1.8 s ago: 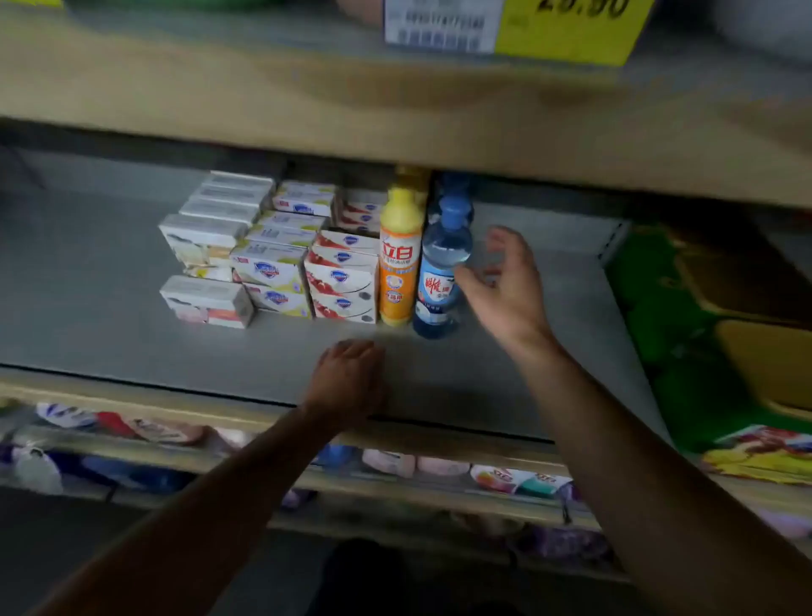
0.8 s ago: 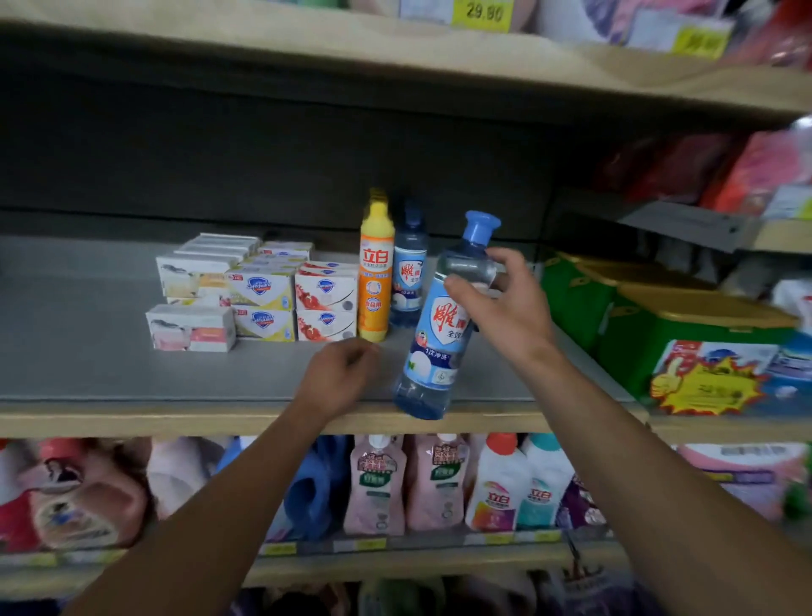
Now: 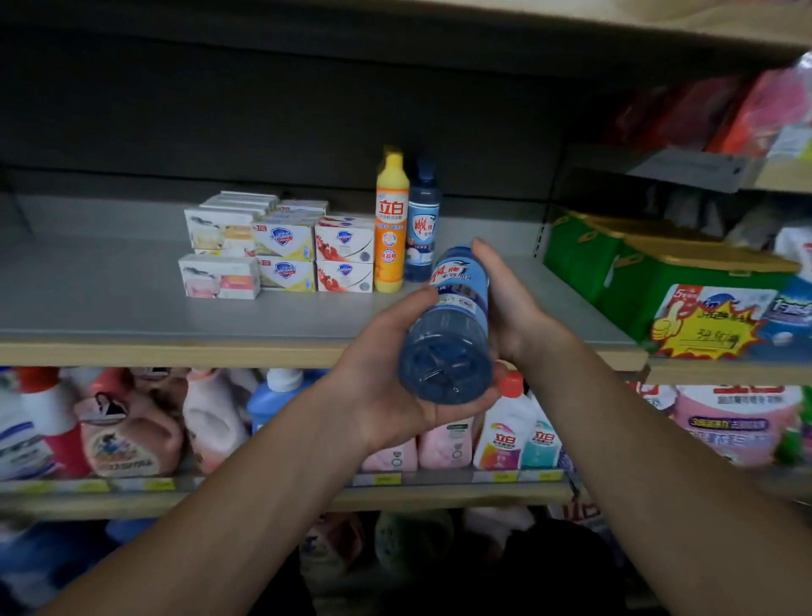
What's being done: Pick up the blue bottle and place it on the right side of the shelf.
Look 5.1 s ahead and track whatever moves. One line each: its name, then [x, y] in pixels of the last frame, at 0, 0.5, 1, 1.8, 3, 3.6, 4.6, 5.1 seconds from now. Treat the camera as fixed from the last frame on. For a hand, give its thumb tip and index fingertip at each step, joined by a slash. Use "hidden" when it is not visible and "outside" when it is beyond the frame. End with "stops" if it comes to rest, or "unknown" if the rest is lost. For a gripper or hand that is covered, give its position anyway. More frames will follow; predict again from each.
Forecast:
blue dish soap bottle: [452, 324] [462, 249] [467, 275] [527, 243] [531, 226] [526, 221] [520, 202] [520, 202]
blue dish soap bottle: [422, 226] [422, 226] [422, 226] [422, 226] [422, 226] [422, 226] [422, 226] [443, 226]
left hand: [454, 289]/[494, 334] [466, 306]/[441, 289] [445, 269]/[482, 305] [510, 277]/[509, 284] [485, 303]/[474, 284] [486, 302]/[479, 283] [472, 297]/[471, 283] [462, 265]/[464, 259]
right hand: [465, 241]/[428, 277] [465, 188]/[474, 209] [478, 217]/[461, 240] [514, 211]/[527, 207] [518, 246]/[538, 240] [517, 234]/[536, 229] [451, 192]/[458, 190] [445, 203]/[455, 190]

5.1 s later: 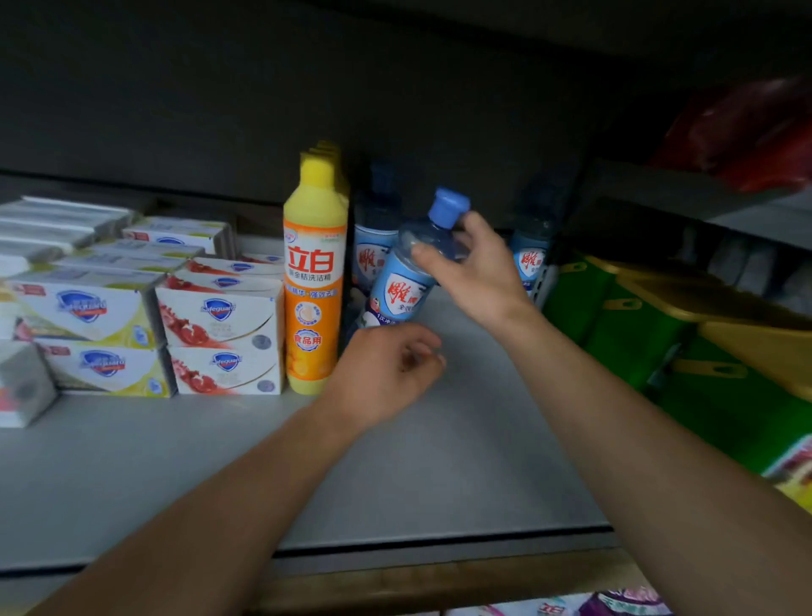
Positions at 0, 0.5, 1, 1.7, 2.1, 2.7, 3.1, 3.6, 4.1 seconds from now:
blue dish soap bottle: [409, 273] [459, 317] [444, 339] [492, 310] [469, 322] [474, 334] [475, 332] [477, 313] [479, 313]
left hand: [436, 357]/[440, 345] [452, 369]/[433, 313] [452, 333]/[472, 349] [486, 389]/[458, 335] [452, 332]/[499, 377] [476, 360]/[471, 357] [482, 381]/[473, 357] [464, 382]/[459, 333] [480, 361]/[451, 309]
right hand: [411, 247]/[430, 225] [498, 270]/[486, 281] [468, 293]/[444, 305] [513, 271]/[530, 262] [518, 274]/[483, 275] [511, 274]/[490, 286] [499, 273]/[475, 282] [482, 284]/[506, 242] [559, 405]/[569, 390]

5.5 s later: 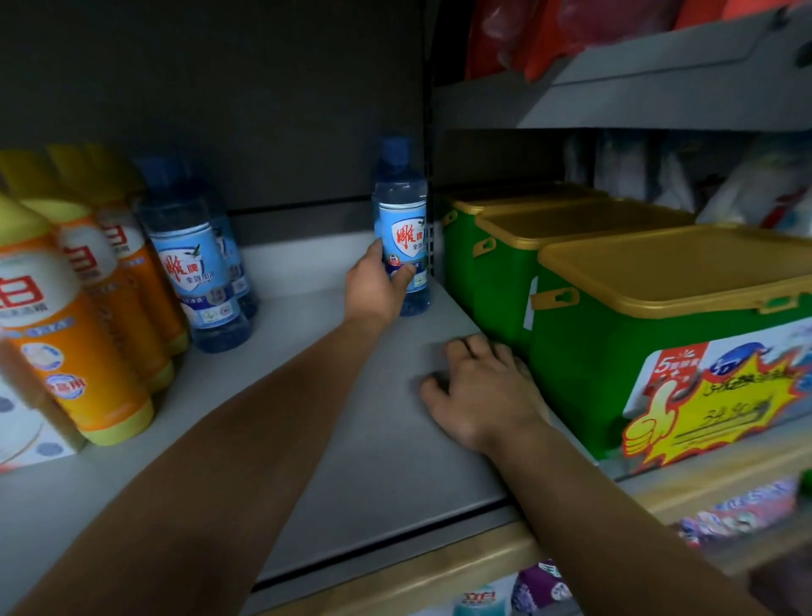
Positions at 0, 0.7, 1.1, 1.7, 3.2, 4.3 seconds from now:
blue dish soap bottle: [402, 231] [400, 232] [384, 232] stops
blue dish soap bottle: [193, 260] [193, 260] [193, 260] [196, 261] [291, 330] [301, 312]
left hand: [412, 267]/[393, 247] [393, 295]/[374, 282] [278, 409]/[277, 379] [276, 405]/[280, 363] [232, 376]/[261, 348] [256, 369]/[275, 346]
right hand: [426, 372]/[445, 353] [427, 373]/[447, 354] [426, 375]/[447, 352] [151, 226]/[187, 186] [303, 265]/[295, 277] [298, 233]/[323, 254]

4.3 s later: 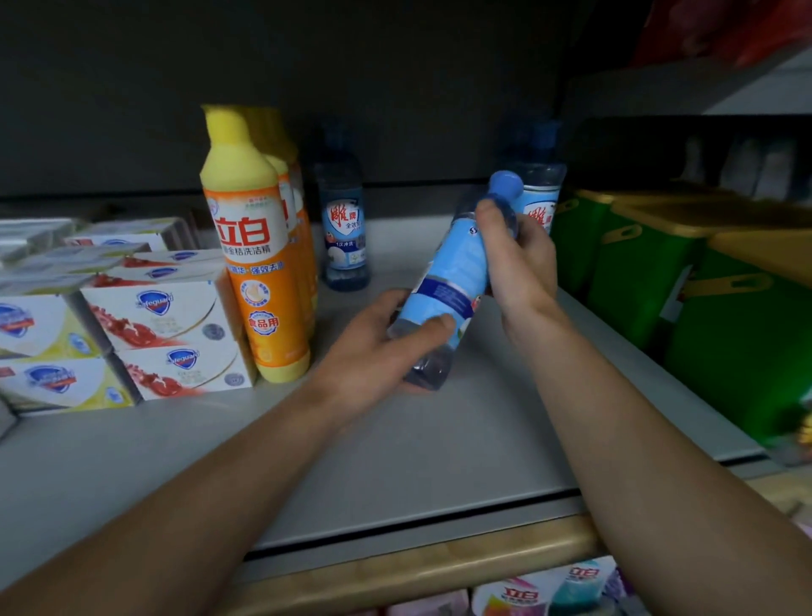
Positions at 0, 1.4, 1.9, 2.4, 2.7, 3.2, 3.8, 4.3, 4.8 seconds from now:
blue dish soap bottle: [454, 279] [455, 264] [564, 259] [569, 241] [559, 233] [558, 227] [557, 227] [557, 228] [572, 227]
blue dish soap bottle: [341, 216] [341, 216] [341, 216] [341, 216] [341, 216] [341, 216] [338, 219] [400, 223] [443, 258]
left hand: [453, 322]/[443, 307] [456, 345]/[441, 304] [465, 391]/[441, 341] [457, 389]/[445, 343] [459, 388]/[447, 338] [442, 349]/[423, 313] [377, 164]/[314, 141] [446, 214]/[419, 182] [473, 156]/[447, 131]
right hand: [478, 202]/[477, 228] [422, 244]/[473, 173] [527, 270]/[581, 231] [543, 310]/[571, 287] [537, 297]/[565, 275] [533, 292]/[561, 282] [535, 295]/[561, 280] [537, 294]/[562, 279] [460, 323]/[452, 266]

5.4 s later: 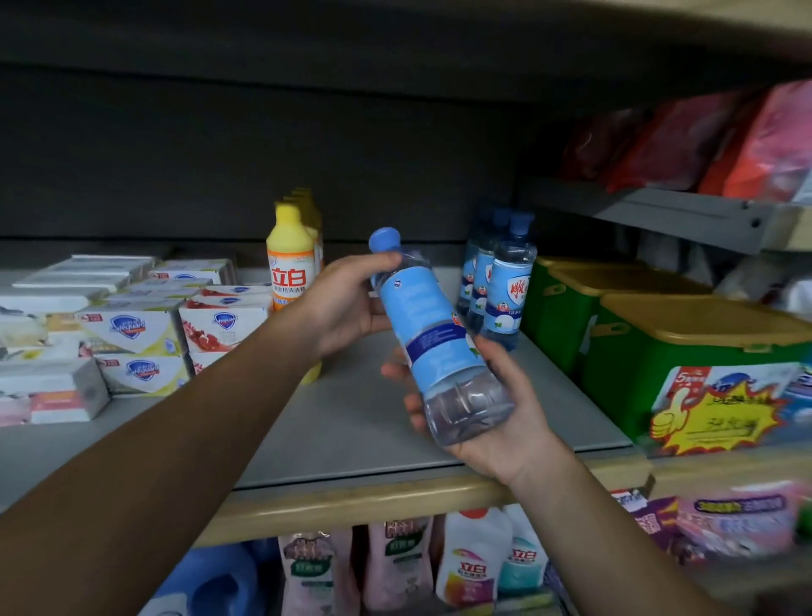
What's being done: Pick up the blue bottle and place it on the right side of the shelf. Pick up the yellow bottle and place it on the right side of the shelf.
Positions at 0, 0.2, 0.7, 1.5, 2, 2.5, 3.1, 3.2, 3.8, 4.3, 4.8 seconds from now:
blue dish soap bottle: [434, 337] [413, 327] [434, 341] [474, 337] [515, 324] [532, 303] stops
yellow and orange dish soap bottle: [292, 277] [292, 277] [292, 277] [292, 277] [292, 277] [292, 277] [292, 277] [292, 277] [292, 277] [292, 296] [310, 311]
left hand: [401, 259]/[417, 267] [417, 243]/[390, 266] [405, 267]/[417, 284] [503, 315]/[468, 268] [426, 377]/[413, 345] [418, 394]/[407, 367] [421, 392]/[407, 365] [419, 393]/[407, 365] [362, 436]/[359, 405] [254, 441]/[256, 431] [274, 432]/[267, 382]
right hand: [462, 338]/[400, 354] [428, 354]/[417, 341] [464, 346]/[400, 365] [446, 381]/[476, 347] [495, 365]/[519, 338] [518, 339]/[538, 325] [515, 342]/[533, 338] [514, 344]/[533, 342] [451, 372]/[468, 351] [264, 248]/[301, 219] [285, 267]/[312, 231]

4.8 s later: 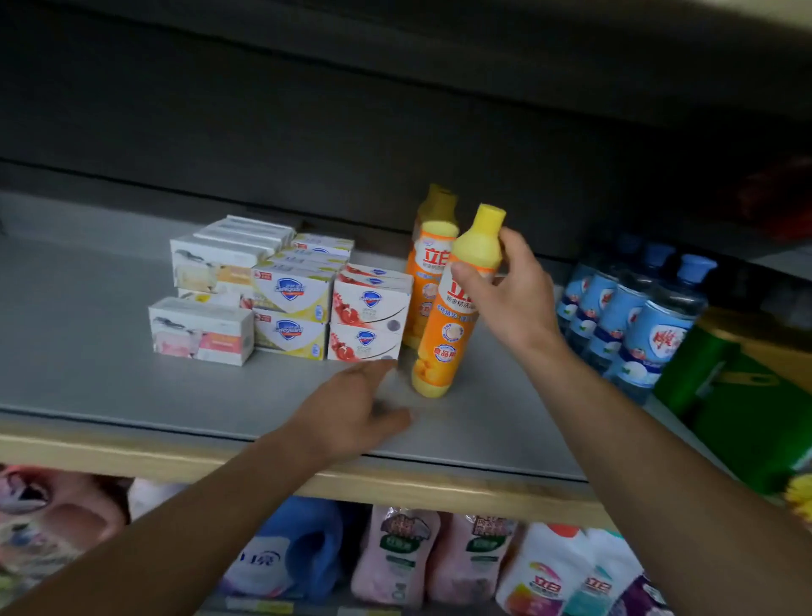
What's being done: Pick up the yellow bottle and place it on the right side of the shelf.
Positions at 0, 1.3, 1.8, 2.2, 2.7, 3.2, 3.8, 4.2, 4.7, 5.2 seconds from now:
yellow and orange dish soap bottle: [457, 305] [520, 328] [497, 322] [516, 336] [493, 335] [525, 307] [500, 298] [534, 281] [547, 272] [549, 270]
left hand: [412, 411]/[401, 363] [526, 339]/[518, 342] [491, 317]/[534, 355] [534, 364]/[505, 346] [504, 324]/[522, 352] [519, 368]/[513, 336] [514, 338]/[494, 304] [544, 318]/[524, 293] [555, 305]/[534, 284] [555, 308]/[531, 292]
right hand: [454, 261]/[480, 231] [545, 280]/[551, 289] [537, 293]/[511, 298] [539, 287]/[551, 294] [530, 300]/[517, 304] [536, 292]/[555, 253] [540, 387]/[546, 368] stops

